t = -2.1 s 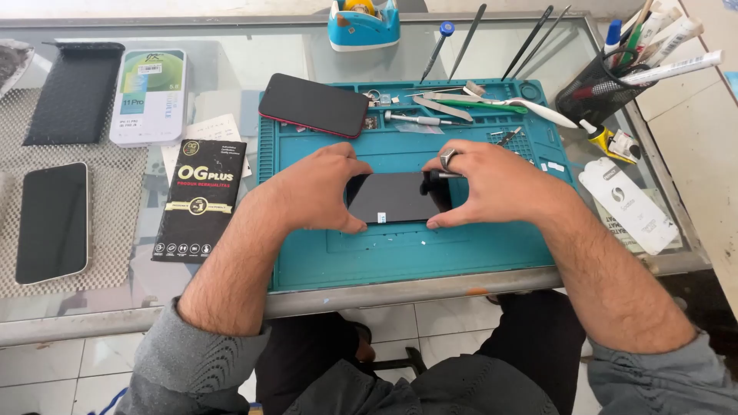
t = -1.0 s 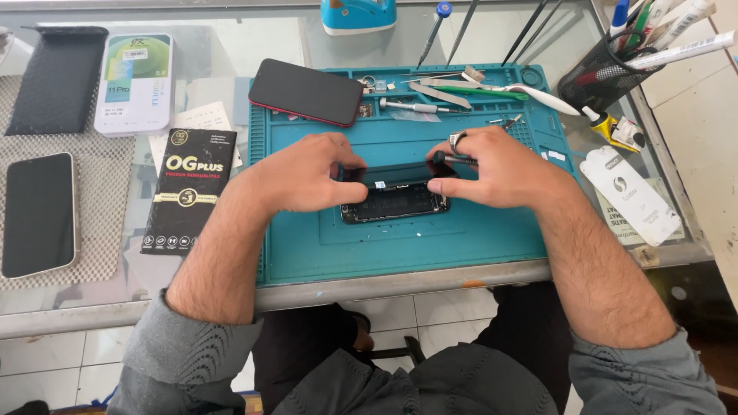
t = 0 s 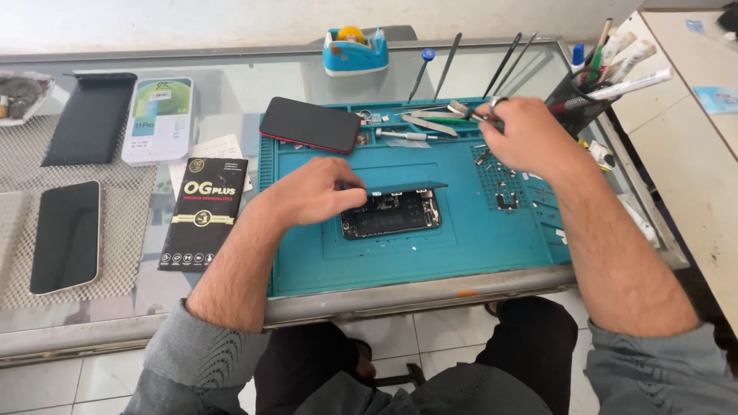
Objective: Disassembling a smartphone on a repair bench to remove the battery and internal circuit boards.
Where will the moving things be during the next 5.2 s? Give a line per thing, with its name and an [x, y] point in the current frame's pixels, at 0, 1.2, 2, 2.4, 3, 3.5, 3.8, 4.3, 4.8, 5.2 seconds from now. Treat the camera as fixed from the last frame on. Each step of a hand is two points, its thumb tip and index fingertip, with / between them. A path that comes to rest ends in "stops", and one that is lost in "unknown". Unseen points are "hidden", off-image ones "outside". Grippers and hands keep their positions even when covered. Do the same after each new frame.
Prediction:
green plastic spudger: [444, 115] [444, 115] [444, 115] [449, 108] [413, 158] [439, 199] [414, 196] [436, 201] stops
black-capped precision screwdriver: [470, 113] [460, 109] [437, 110] stops
left hand: [371, 195]/[368, 191] [370, 194]/[365, 190] [368, 196]/[363, 198] [363, 194]/[363, 198] [363, 192]/[322, 189] [359, 187]/[366, 197] [359, 187]/[351, 207] [360, 187]/[343, 207] stops
right hand: [481, 124]/[480, 127] [467, 122]/[467, 124] [468, 123]/[477, 128] [464, 137]/[483, 117] [494, 164]/[476, 141] [448, 213]/[457, 215] [445, 209]/[464, 214] [469, 219]/[487, 222] [468, 221]/[480, 229] [471, 224]/[487, 232]

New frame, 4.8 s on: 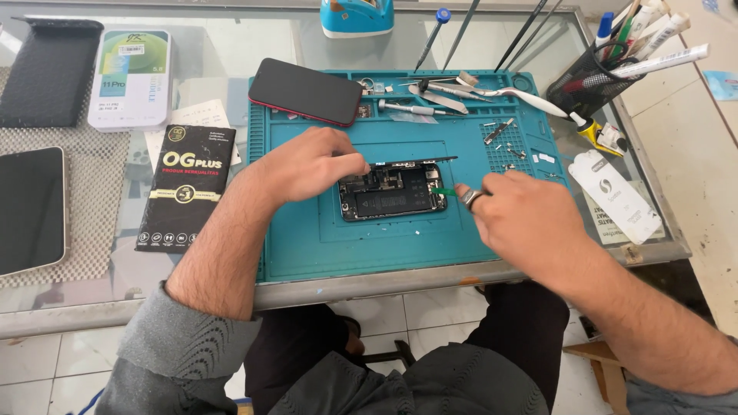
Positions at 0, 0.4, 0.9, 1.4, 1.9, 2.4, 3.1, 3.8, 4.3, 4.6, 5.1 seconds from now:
green plastic spudger: [450, 193] [453, 192] [453, 190] [414, 183] [409, 181] [405, 182] [408, 181] [397, 186] stops
left hand: [365, 165]/[341, 187] [365, 165]/[340, 187] [364, 165]/[336, 187] [369, 160]/[330, 184] stops
right hand: [476, 207]/[488, 215] [479, 210]/[495, 218] [472, 201]/[488, 209] [438, 200]/[452, 205] [433, 198]/[446, 198] [432, 198]/[445, 206] [427, 191]/[437, 196] [414, 194]/[427, 202] [418, 196]/[415, 197] [419, 196]/[419, 193] [409, 190]/[423, 197]

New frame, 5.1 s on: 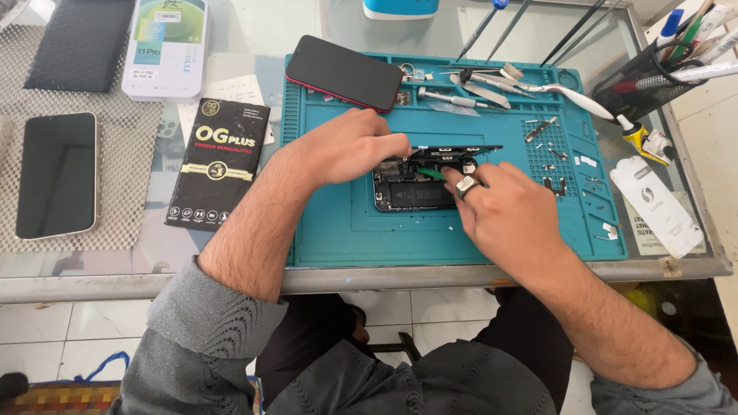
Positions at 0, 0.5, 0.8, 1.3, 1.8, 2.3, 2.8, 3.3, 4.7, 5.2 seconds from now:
phone display panel: [450, 152] [450, 152] [451, 154] [449, 150] [451, 146] [439, 141] [441, 143] [467, 103] [473, 102] [467, 110]
phone body with battery: [423, 186] [423, 186] [423, 186] [423, 186] [423, 186] [423, 186] [423, 186] [423, 186] [334, 162] [334, 162]
green plastic spudger: [435, 174] [436, 175] [435, 175] [467, 184] [484, 153] [484, 155] [491, 157] [539, 119] [537, 103] [546, 102]
left hand: [418, 148]/[365, 166] [418, 147]/[367, 168] [420, 147]/[367, 169] [412, 147]/[360, 139] [414, 140]/[369, 164] [407, 135]/[371, 163] [409, 151]/[381, 171] [393, 97]/[412, 88] [355, 202]/[301, 162] [352, 197]/[305, 160]
right hand: [451, 183]/[462, 192] [451, 185]/[450, 183] [447, 185]/[446, 182] [477, 189]/[478, 182] [471, 156]/[469, 132] [468, 132]/[460, 130] [476, 131]/[473, 132] [514, 111]/[515, 99] [511, 113]/[510, 101] [503, 120]/[506, 103]

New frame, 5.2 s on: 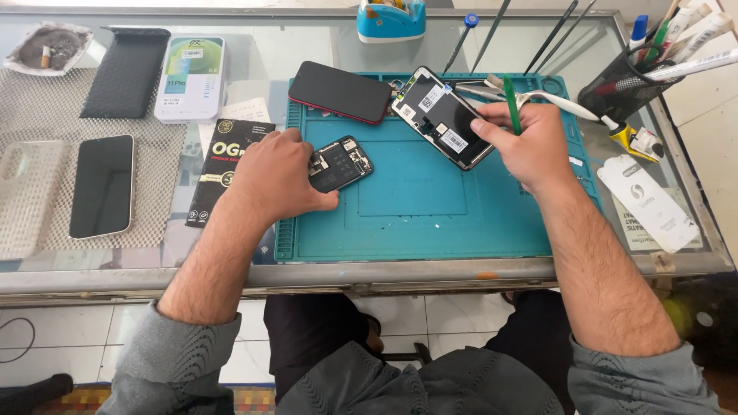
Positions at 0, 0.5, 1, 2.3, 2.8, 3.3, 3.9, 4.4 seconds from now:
phone display panel: [443, 118] [445, 113] [444, 112] [446, 113] [448, 111] [449, 107] [478, 80] [472, 81]
green plastic spudger: [512, 106] [516, 104] [514, 104] [518, 105] [519, 105] [521, 104] [570, 80] [560, 82]
black padded sleeve: [125, 74] [125, 74] [125, 74] [125, 74] [125, 74] [98, 45] [413, 193] [430, 202]
left hand: [342, 199]/[302, 168] [248, 165]/[211, 146] [237, 160]/[202, 151] [248, 164]/[203, 147] [111, 104]/[77, 84] [123, 96]/[70, 59] [454, 238]/[394, 210] [407, 263]/[423, 205]
right hand: [475, 124]/[477, 109] [479, 121]/[483, 105] [476, 119]/[477, 110] [480, 117]/[484, 103] [482, 118]/[485, 104] [483, 114]/[482, 103] [512, 92]/[515, 82] [506, 95]/[506, 87]

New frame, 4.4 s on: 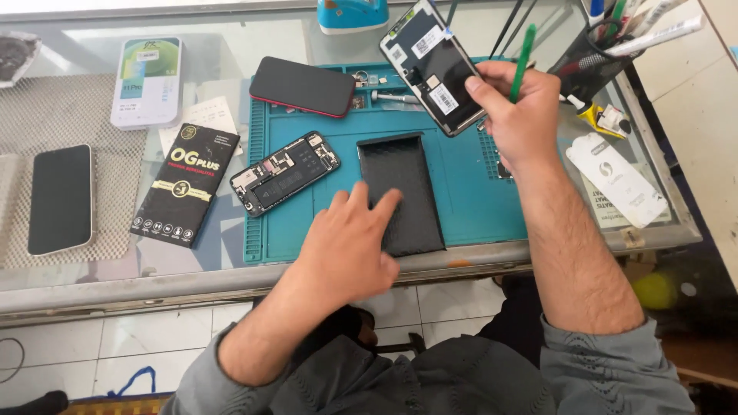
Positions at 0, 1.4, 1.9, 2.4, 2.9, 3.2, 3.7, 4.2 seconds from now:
phone display panel: [436, 67] [437, 173] [438, 180] [436, 181] [442, 183] stops
green plastic spudger: [522, 63] [450, 184] [451, 189] [451, 193] [586, 127] [585, 142] [591, 141] [596, 146]
black padded sleeve: [400, 194] [420, 178] stops
left hand: [380, 256]/[393, 197] [385, 153]/[392, 112] [386, 166]/[385, 143] [377, 161]/[382, 137] [357, 127]/[368, 116] [362, 125]/[375, 127] [363, 132]/[379, 125] [364, 135]/[380, 130]
right hand: [469, 79]/[470, 71] [430, 207]/[472, 168] [435, 221]/[468, 177] [435, 224]/[468, 181] [595, 141]/[595, 134] [590, 151]/[598, 149] [616, 140]/[615, 138] [611, 143]/[619, 136]

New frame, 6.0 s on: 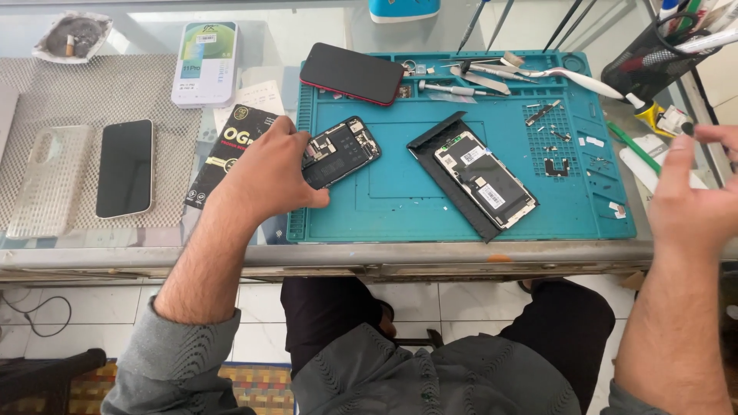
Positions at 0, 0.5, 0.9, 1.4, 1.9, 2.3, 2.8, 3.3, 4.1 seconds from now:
phone body with battery: [334, 154] [358, 163] [402, 110] [414, 65] [417, 96] [425, 105] [430, 99] stops
left hand: [325, 198]/[300, 168] [333, 208]/[332, 158] [372, 141]/[343, 22] [403, 88]/[433, 68] [399, 94]/[428, 85] [391, 76]/[442, 78] [402, 72]/[452, 79] [406, 75]/[456, 82] [410, 65]/[461, 75]

